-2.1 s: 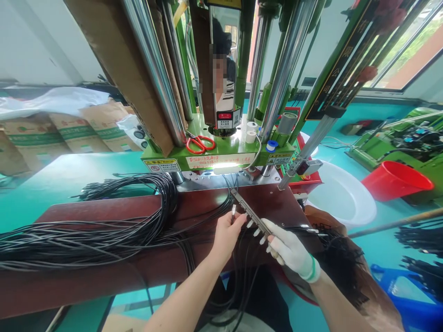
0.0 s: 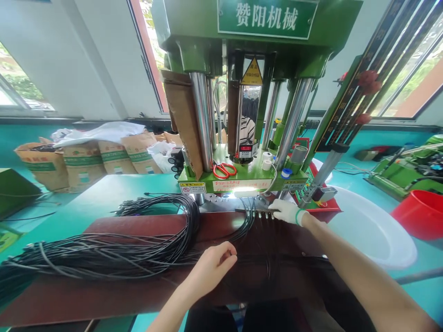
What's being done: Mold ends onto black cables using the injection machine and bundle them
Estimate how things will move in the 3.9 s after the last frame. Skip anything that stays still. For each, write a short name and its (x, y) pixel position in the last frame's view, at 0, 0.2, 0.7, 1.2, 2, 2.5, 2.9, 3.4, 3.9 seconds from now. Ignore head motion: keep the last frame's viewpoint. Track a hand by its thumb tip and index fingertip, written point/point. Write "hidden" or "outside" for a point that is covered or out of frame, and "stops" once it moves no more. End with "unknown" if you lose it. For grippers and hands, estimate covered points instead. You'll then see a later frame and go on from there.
left hand: (235, 256)/(236, 260) (236, 249)/(236, 252) (224, 220)/(225, 222) stops
right hand: (275, 214)/(269, 214) (270, 212)/(263, 210) (285, 206)/(278, 202) (281, 208)/(275, 204) (279, 210)/(274, 206) stops

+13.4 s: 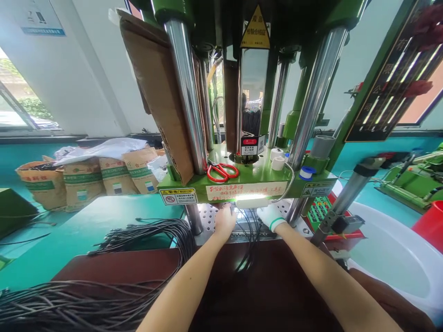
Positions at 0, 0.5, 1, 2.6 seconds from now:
left hand: (231, 212)/(232, 207) (239, 207)/(235, 206) (236, 208)/(237, 205) (244, 213)/(243, 204)
right hand: (258, 208)/(259, 211) (251, 206)/(253, 205) (246, 205)/(249, 204) (243, 211)/(245, 210)

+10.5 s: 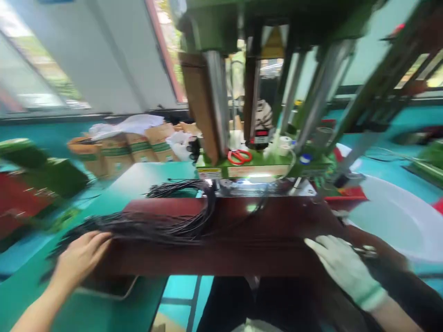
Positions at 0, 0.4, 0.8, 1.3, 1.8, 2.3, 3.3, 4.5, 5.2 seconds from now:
long metal connector fixture bar: hidden hidden hidden hidden hidden hidden hidden (308, 221) (302, 214)
small bunch of black cables with metal plugs: hidden (299, 245) (306, 244) (311, 247) (319, 246) (317, 255) (300, 245) (291, 243) (292, 243)
left hand: (112, 241)/(121, 240) (226, 262)/(239, 254) (285, 240)/(284, 239) (298, 241)/(293, 245) (297, 241)/(298, 245) (298, 283)/(298, 279) (308, 234)/(308, 246) (310, 241)/(301, 248) (308, 244)/(300, 251)

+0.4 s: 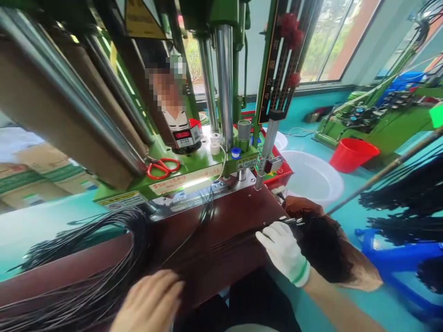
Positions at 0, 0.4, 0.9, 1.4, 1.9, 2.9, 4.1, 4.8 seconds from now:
small bunch of black cables with metal plugs: (246, 239) (252, 233) (257, 234) (263, 230) (257, 246) (242, 243) (237, 242) (239, 240)
left hand: (169, 304)/(184, 285) (235, 238)/(235, 237) (245, 234)/(244, 239) (245, 234)/(247, 237) (248, 280)/(249, 274) (247, 228)/(252, 238) (251, 233)/(247, 241) (251, 236)/(246, 245)
right hand: (264, 237)/(257, 234) (271, 238)/(262, 232) (266, 234)/(261, 233) (277, 255)/(270, 253) (262, 215)/(251, 220) (227, 224)/(215, 224) (258, 218)/(253, 228) (254, 224)/(250, 231)

